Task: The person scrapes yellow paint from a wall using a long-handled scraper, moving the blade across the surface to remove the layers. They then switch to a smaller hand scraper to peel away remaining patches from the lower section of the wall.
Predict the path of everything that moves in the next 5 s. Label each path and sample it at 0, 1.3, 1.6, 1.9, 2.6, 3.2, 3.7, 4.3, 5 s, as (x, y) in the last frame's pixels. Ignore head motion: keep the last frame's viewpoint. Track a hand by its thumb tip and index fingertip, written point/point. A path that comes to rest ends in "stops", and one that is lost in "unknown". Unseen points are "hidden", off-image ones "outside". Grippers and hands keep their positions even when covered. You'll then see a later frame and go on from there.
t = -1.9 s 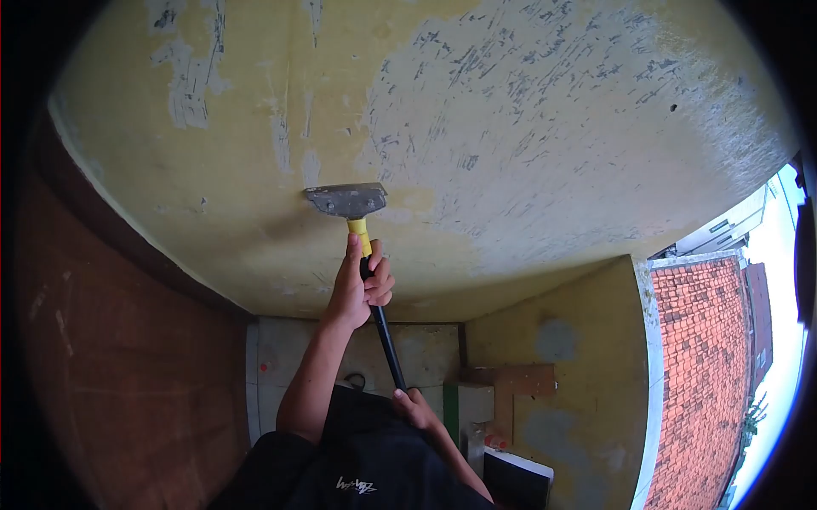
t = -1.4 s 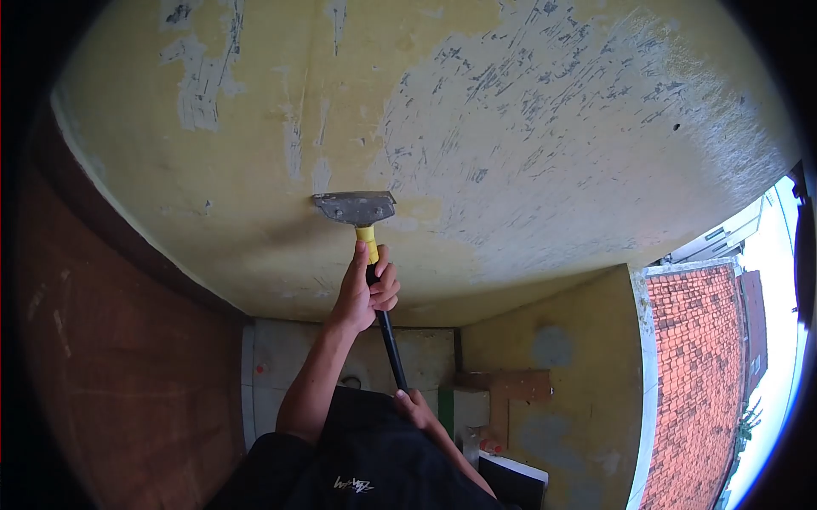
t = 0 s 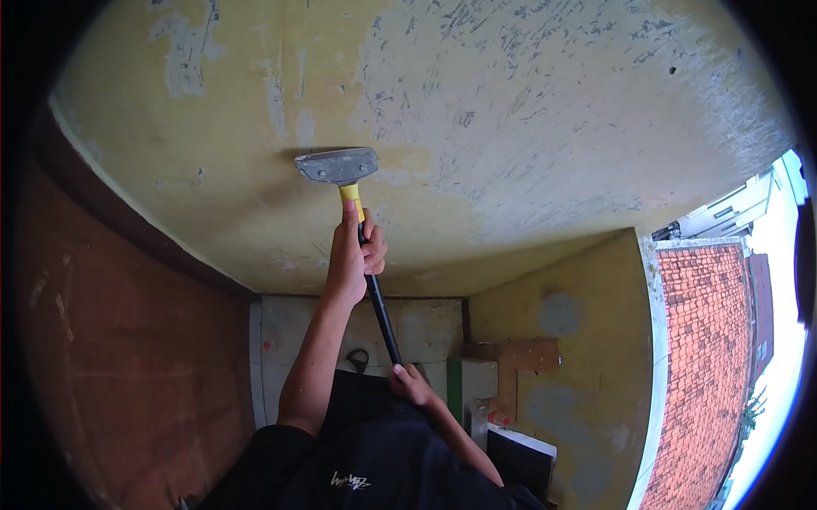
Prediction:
long-handled scraper with black and yellow handle: (361, 235) (364, 231) (361, 230) (359, 234) (356, 234) (339, 209) (342, 217) (358, 235) (343, 231)
right hand: (395, 364)/(403, 387) (394, 358)/(404, 379) (394, 361)/(403, 383) (390, 363)/(399, 387) (392, 360)/(403, 381) (388, 337)/(403, 356) (389, 340)/(402, 361) (380, 353)/(389, 377) (344, 339)/(352, 359)

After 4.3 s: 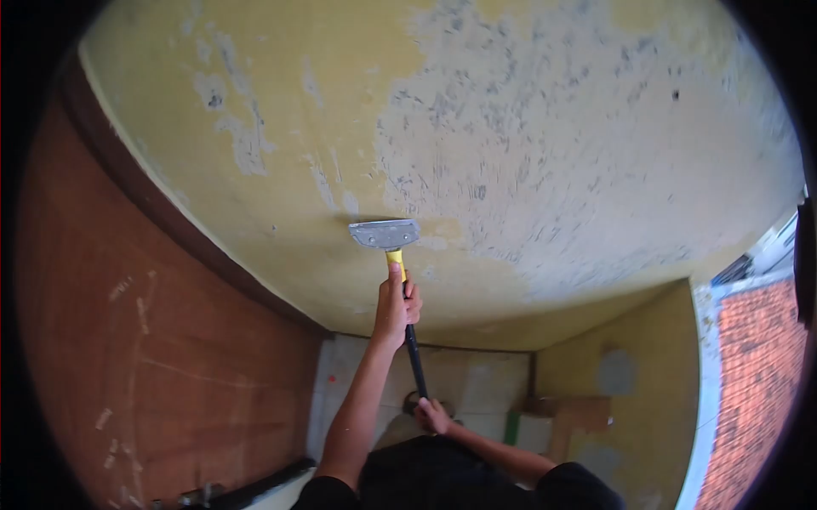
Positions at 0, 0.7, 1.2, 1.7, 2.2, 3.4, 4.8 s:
long-handled scraper with black and yellow handle: (405, 291) (393, 286) (385, 274) (384, 284) (384, 286) (380, 280) (364, 273)
left hand: (391, 262)/(406, 292) (391, 261)/(400, 290) (380, 251)/(387, 280) (385, 256)/(394, 284) (388, 257)/(399, 287) (380, 249)/(395, 280) unknown
right hand: (421, 396)/(427, 418) (391, 379)/(396, 398) (370, 363)/(374, 383) (386, 360)/(383, 379) (395, 361)/(389, 383) (396, 355)/(398, 377) (396, 344)/(400, 365)

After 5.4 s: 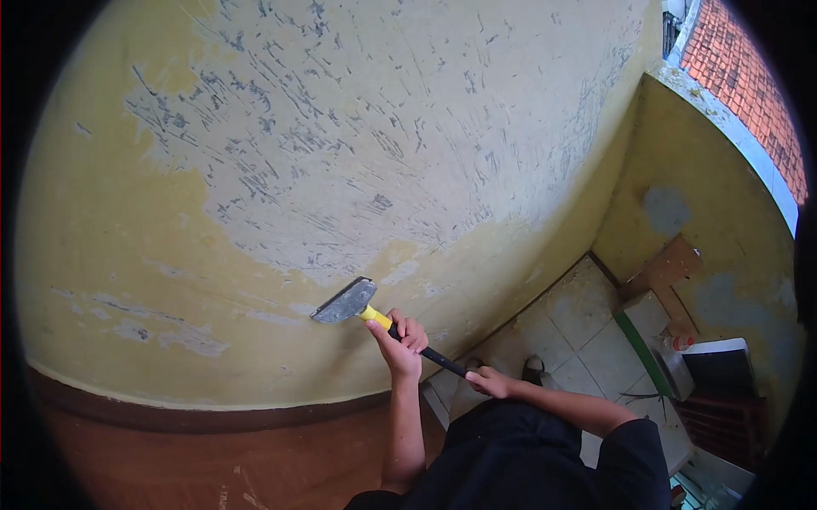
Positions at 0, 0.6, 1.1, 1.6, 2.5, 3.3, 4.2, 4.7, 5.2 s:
left hand: (363, 321)/(401, 333) (366, 322)/(404, 334) (363, 321)/(402, 333) (360, 322)/(400, 333) (350, 320)/(395, 332) (343, 321)/(388, 333) unknown

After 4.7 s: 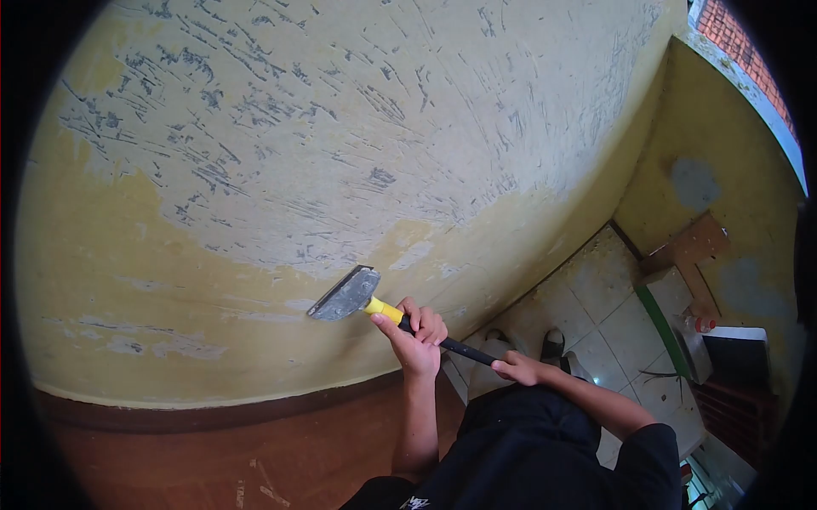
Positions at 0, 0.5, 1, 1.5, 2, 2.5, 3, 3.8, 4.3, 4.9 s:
long-handled scraper with black and yellow handle: (407, 323) (399, 322) (408, 320) (411, 320) (419, 322) (423, 326) (422, 327) (387, 326) (417, 324) (431, 324)
left hand: (367, 314)/(414, 327) (356, 316)/(407, 325) (367, 314)/(414, 324) (372, 313)/(419, 324) (377, 313)/(426, 328) (376, 313)/(419, 317) (376, 314)/(419, 317) (328, 318)/(384, 316) (366, 304)/(387, 314) (403, 288)/(407, 316)
right hand: (492, 364)/(514, 377) (490, 360)/(512, 372) (492, 360)/(514, 372) (495, 359)/(516, 372) (522, 368)/(532, 374) (533, 370)/(544, 377) (532, 369)/(543, 375) (508, 360)/(528, 368) (527, 368)/(547, 379) (532, 368)/(546, 375)

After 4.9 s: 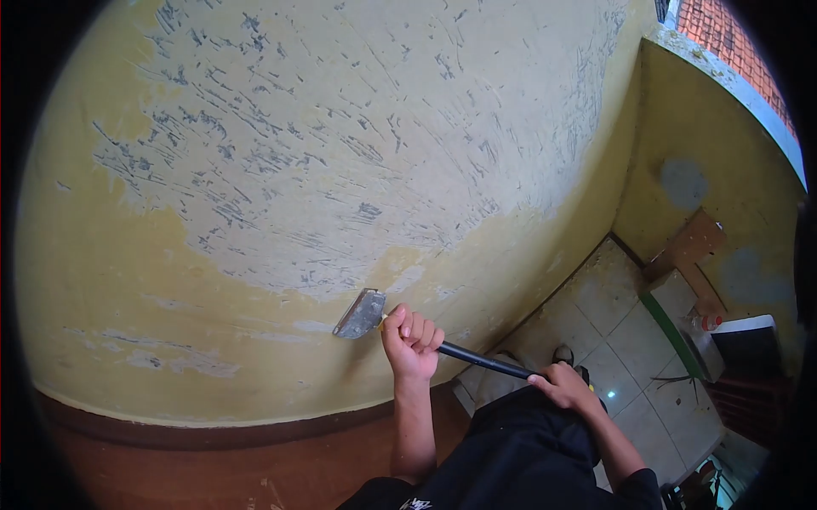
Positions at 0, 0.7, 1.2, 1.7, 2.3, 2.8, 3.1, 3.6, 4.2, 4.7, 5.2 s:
long-handled scraper with black and yellow handle: (428, 342) (419, 343) (368, 349) (412, 342) (427, 342) (427, 341) (421, 342) (378, 350) (410, 346) (428, 341) (425, 341)
left hand: (399, 308)/(403, 334) (390, 312)/(393, 336) (330, 317)/(338, 344) (382, 308)/(386, 337) (403, 307)/(405, 333) (402, 307)/(404, 333) (392, 308)/(395, 335) (339, 317)/(347, 344) (381, 311)/(385, 338) (402, 307)/(404, 333) (400, 307)/(402, 333)
right hand: (530, 379)/(545, 386) (522, 379)/(536, 383) (489, 376)/(509, 379) (521, 382)/(542, 390) (533, 384)/(558, 394) (531, 381)/(556, 390) (526, 381)/(550, 389) (497, 381)/(520, 385) (523, 382)/(551, 389) (534, 382)/(563, 392) (533, 381)/(561, 392)

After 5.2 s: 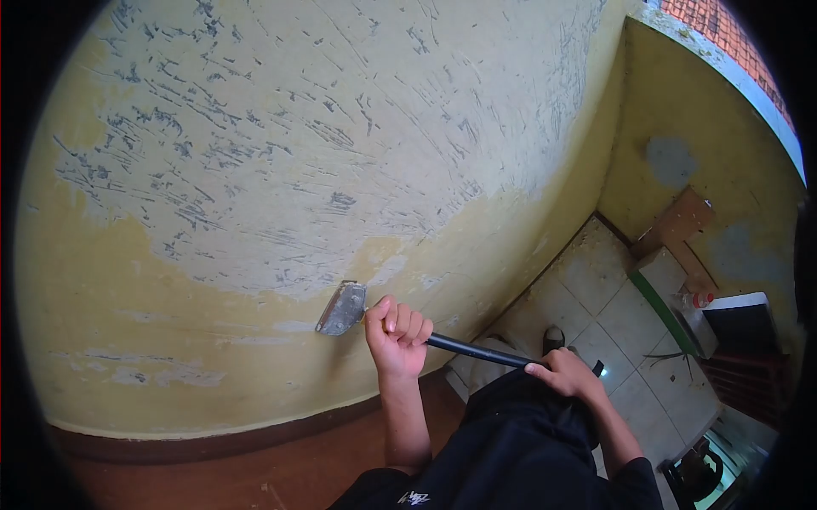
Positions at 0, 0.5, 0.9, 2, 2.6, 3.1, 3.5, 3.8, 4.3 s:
long-handled scraper with black and yellow handle: (412, 334) (408, 337) (351, 352) (340, 368) (344, 369) (360, 363) (401, 344) (404, 343) (407, 340)
left hand: (383, 300)/(387, 328) (376, 303)/(379, 330) (294, 320)/(305, 347) (287, 364)/(311, 365) (291, 352)/(314, 353) (307, 346)/(332, 348) (357, 322)/(380, 332) (359, 320)/(384, 330) (364, 317)/(387, 329)
right hand: (527, 369)/(556, 377) (524, 370)/(546, 377) (483, 371)/(513, 372) (481, 378)/(517, 387) (482, 377)/(518, 388) (494, 377)/(530, 387) (516, 369)/(545, 378) stops

